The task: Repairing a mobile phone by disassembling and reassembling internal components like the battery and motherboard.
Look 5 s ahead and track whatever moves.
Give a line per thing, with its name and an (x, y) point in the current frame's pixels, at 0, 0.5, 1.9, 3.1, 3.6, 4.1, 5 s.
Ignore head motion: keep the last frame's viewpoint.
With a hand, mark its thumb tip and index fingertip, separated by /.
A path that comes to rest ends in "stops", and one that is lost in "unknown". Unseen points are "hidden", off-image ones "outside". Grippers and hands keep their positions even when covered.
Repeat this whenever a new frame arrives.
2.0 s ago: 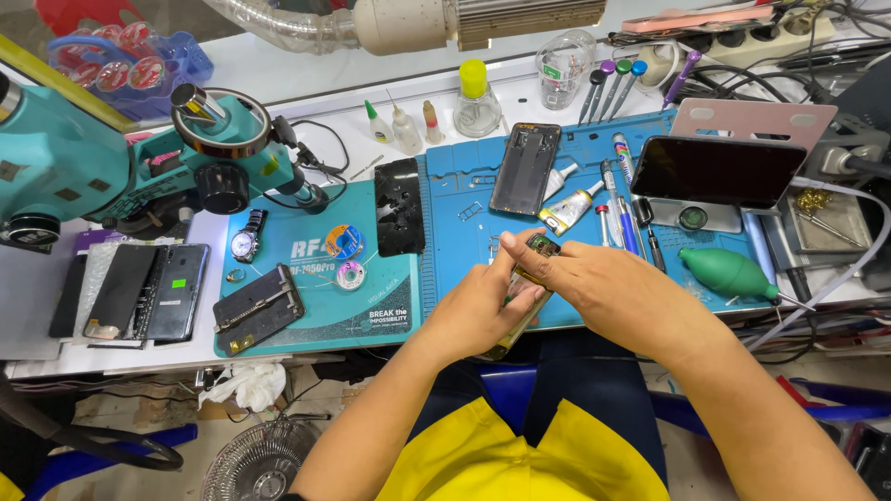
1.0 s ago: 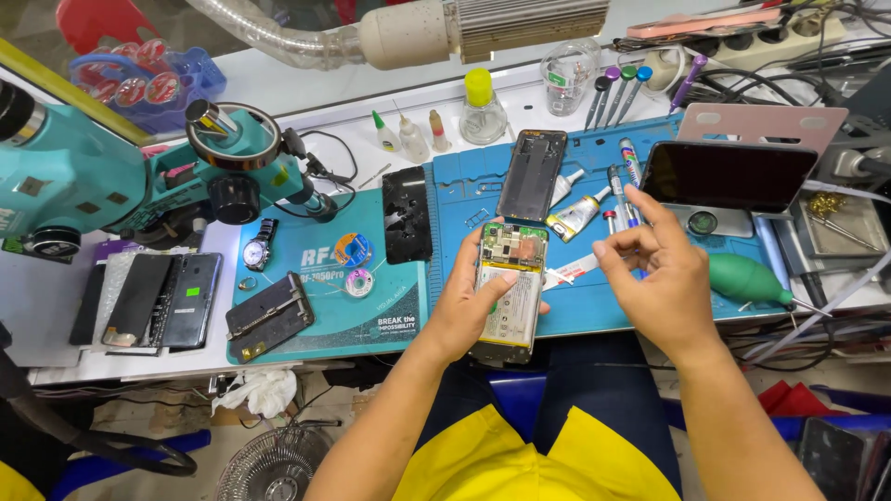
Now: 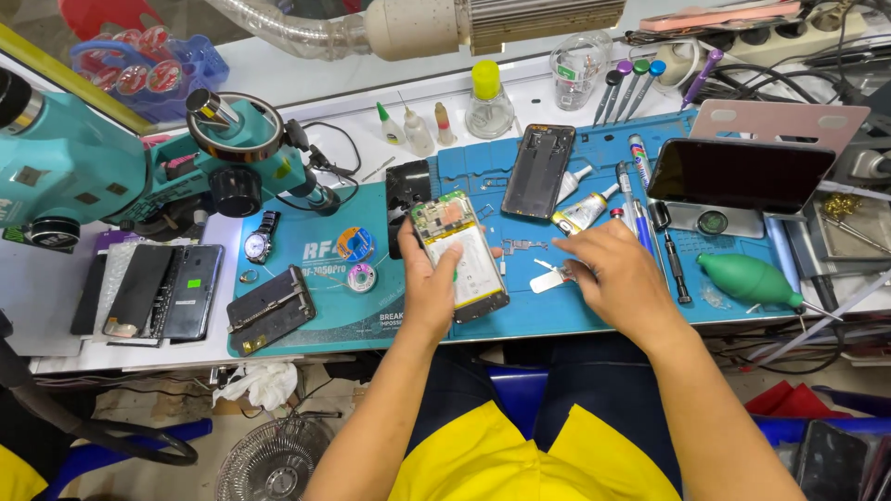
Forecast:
opened phone with exposed battery: (459, 257) (460, 269) (503, 291) (516, 285) (513, 294) (513, 292) (518, 298)
left hand: (460, 250)/(430, 210) (460, 261)/(430, 219) (513, 271)/(486, 246) (504, 272)/(496, 216) (501, 268)/(496, 220) (513, 272)/(487, 219) (513, 269)/(501, 230)
right hand: (569, 262)/(557, 248) (565, 277)/(570, 283) (554, 263)/(555, 265) (552, 259)/(546, 267) (540, 268)/(559, 255) (537, 270)/(551, 250) (544, 266)/(555, 255)

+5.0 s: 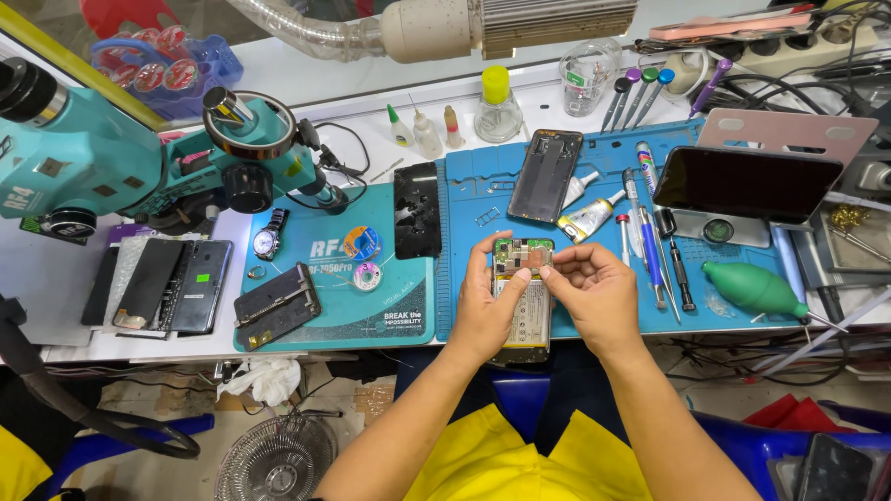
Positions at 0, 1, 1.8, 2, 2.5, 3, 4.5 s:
opened phone with exposed battery: (522, 299) (524, 296) (470, 276) (465, 278) (465, 272) (485, 280) (471, 272)
silver screwdriver with red cap: (624, 241) (624, 241) (621, 235) (617, 233) (567, 221) (620, 216) (564, 245)
left hand: (518, 270)/(506, 231) (521, 264)/(515, 229) (451, 248)/(440, 222) (445, 252)/(435, 226) (443, 249)/(434, 224) (476, 251)/(466, 221) (454, 246)/(442, 216)
right hand: (548, 268)/(559, 258) (552, 262)/(569, 257) (623, 257)/(622, 237) (623, 253)/(624, 222) (567, 221)/(587, 211) (622, 216)/(646, 219) (575, 241)/(580, 233)

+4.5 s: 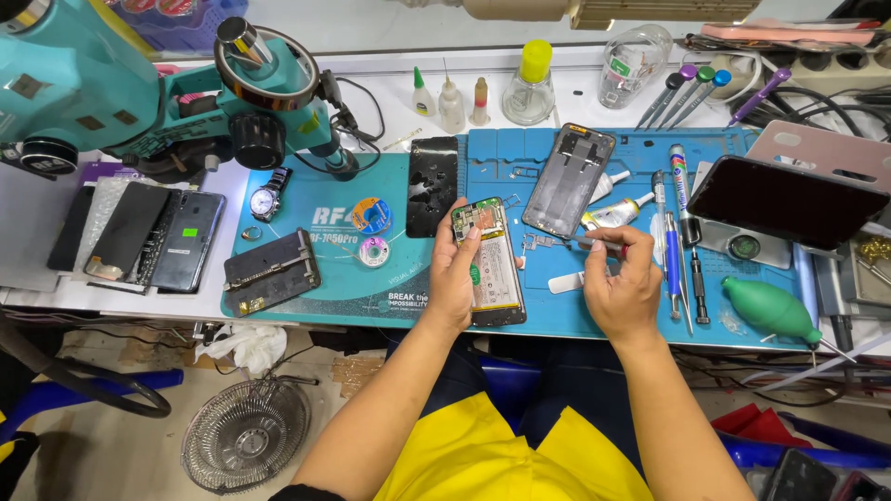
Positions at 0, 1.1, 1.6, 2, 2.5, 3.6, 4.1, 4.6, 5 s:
opened phone with exposed battery: (489, 262) (487, 262) (487, 260) (472, 278) (467, 256) (499, 273) (491, 261) (481, 251) (481, 251)
dark gray phone back cover: (568, 181) (568, 181) (612, 139) (555, 174) (537, 168) stops
silver screwdriver with red cap: (592, 245) (605, 235) (656, 215) (590, 227) (603, 247) (607, 254) (595, 259) (544, 294) (546, 298)
small black motherboard bracket: (543, 242) (543, 242) (543, 242) (543, 242) (543, 242) (554, 220) (536, 230) stops
left hand: (475, 232)/(464, 199) (474, 232)/(459, 198) (472, 231)/(459, 197) (451, 248)/(438, 213) (449, 227)/(431, 195) (505, 247)/(498, 204) (483, 233)/(464, 196) (471, 223)/(469, 218) (471, 225)/(468, 220)
right hand: (602, 241)/(609, 235) (594, 237)/(580, 217) (645, 209)/(624, 209) (582, 225)/(570, 228) (627, 220)/(628, 187) (585, 236)/(584, 235) (577, 230)/(572, 218) (561, 297)/(549, 291) (562, 299)/(551, 288)

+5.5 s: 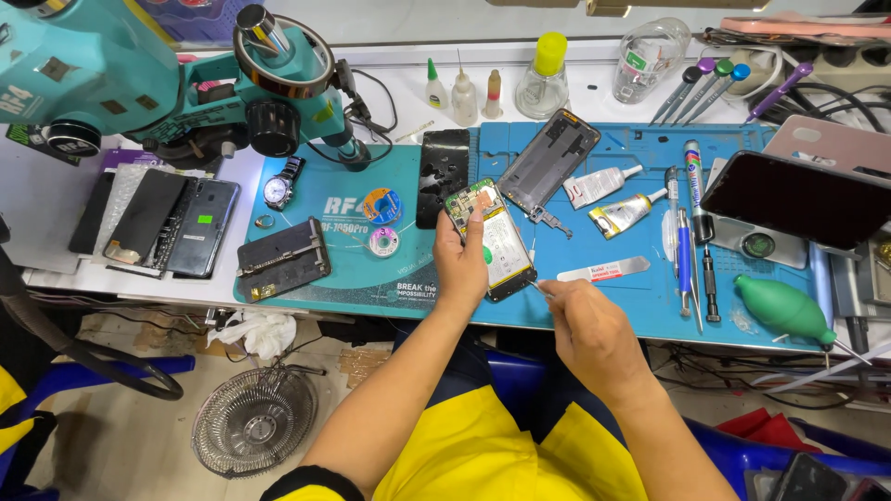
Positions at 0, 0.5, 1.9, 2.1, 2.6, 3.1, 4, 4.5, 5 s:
silver screwdriver with red cap: (540, 287) (550, 286) (508, 229) (507, 227) (510, 219) (499, 220) (502, 222) (556, 216) (594, 213)
left hand: (478, 213)/(477, 209) (480, 208)/(483, 206) (475, 212)/(481, 201) (476, 212)/(483, 201) (483, 216)/(490, 199) (491, 239)/(476, 190) (483, 227)/(470, 189) (483, 225)/(471, 186) (476, 227)/(429, 183)
right hand: (543, 296)/(548, 309) (558, 288)/(566, 293) (519, 233)/(531, 245) (517, 232)/(529, 244) (504, 219)/(506, 195) (504, 217)/(496, 188) (497, 221)/(494, 193) (500, 223)/(489, 202) (569, 238)/(573, 226)

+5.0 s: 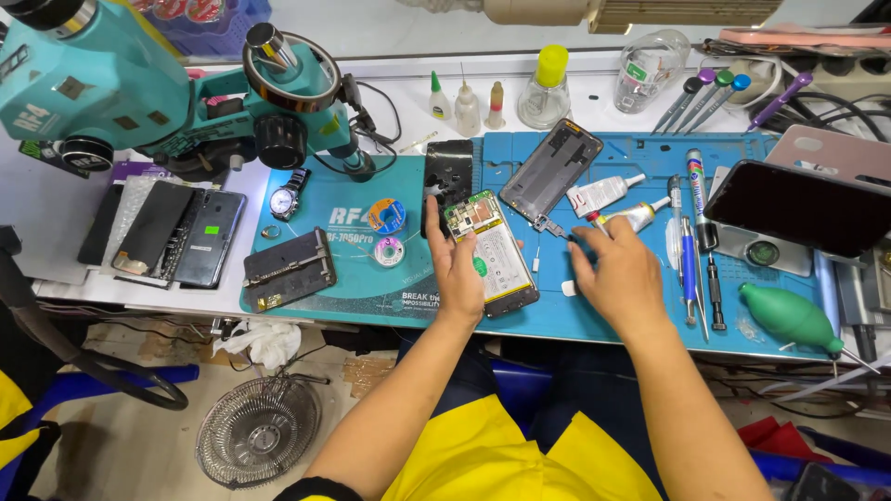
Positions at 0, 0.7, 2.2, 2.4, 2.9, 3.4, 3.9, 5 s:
opened phone with exposed battery: (493, 255) (530, 289) (540, 286) stops
silver screwdriver with red cap: (596, 221) (629, 232) (608, 227) (606, 225) (599, 219) (594, 217) (593, 221) (585, 228)
small black motherboard bracket: (553, 228) (599, 229) (553, 233) (553, 233) (546, 237) stops
left hand: (479, 237)/(433, 193) (531, 273)/(515, 198) (541, 262)/(544, 216) (541, 261)/(544, 216) (541, 261)/(543, 217) (540, 263)/(545, 217) stops
right hand: (571, 247)/(575, 235) (607, 231)/(605, 230) (573, 233)/(572, 228) (573, 234)/(571, 230) (571, 239)/(564, 236) (571, 237)/(564, 235) (571, 242)/(564, 239) (574, 244)/(571, 254)

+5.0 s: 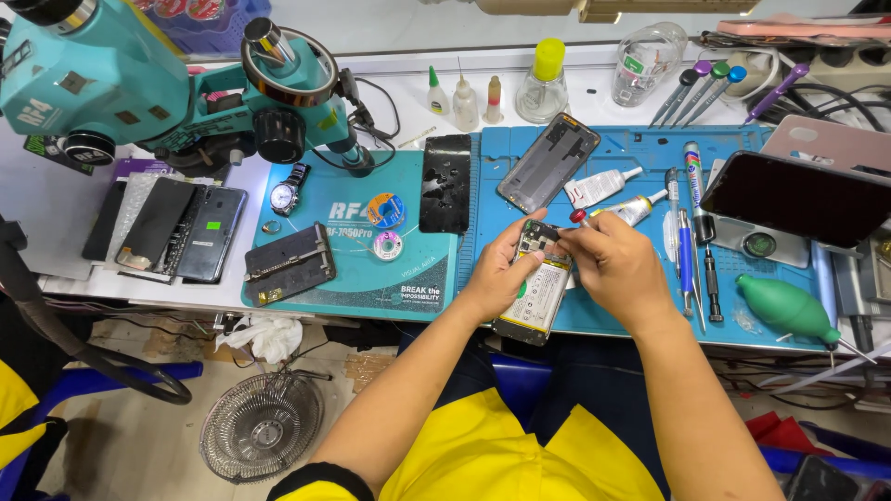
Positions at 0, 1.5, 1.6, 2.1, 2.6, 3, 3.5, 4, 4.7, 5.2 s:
opened phone with exposed battery: (536, 284) (536, 288) (537, 288) (536, 285) (534, 283) (534, 283) (556, 276) (545, 276) (549, 286) (542, 297)
silver screwdriver with red cap: (581, 220) (582, 220) (582, 221) (575, 223) (605, 219) (604, 227) (610, 227) (601, 227) (613, 220) (589, 231)
small black motherboard bracket: (544, 231) (545, 237) (545, 237) (542, 234) (548, 233) (544, 234) (557, 245) (550, 245) (557, 239) (546, 248)
left hand: (539, 256)/(545, 212) (542, 256)/(553, 219) (540, 248)/(553, 219) (535, 240)/(552, 220) (532, 243)/(546, 214) (531, 252)/(545, 219) (543, 256)/(558, 221) (524, 243)/(551, 235) (540, 263)/(568, 245) (549, 246)/(552, 260)
right hand: (569, 236)/(566, 246) (577, 239)/(573, 247) (578, 239)/(571, 248) (579, 237)/(575, 249) (597, 223)/(575, 222) (575, 233)/(572, 246) (567, 247)/(566, 247) (560, 248)/(559, 245) (573, 239)/(570, 243) (563, 234)/(553, 257)

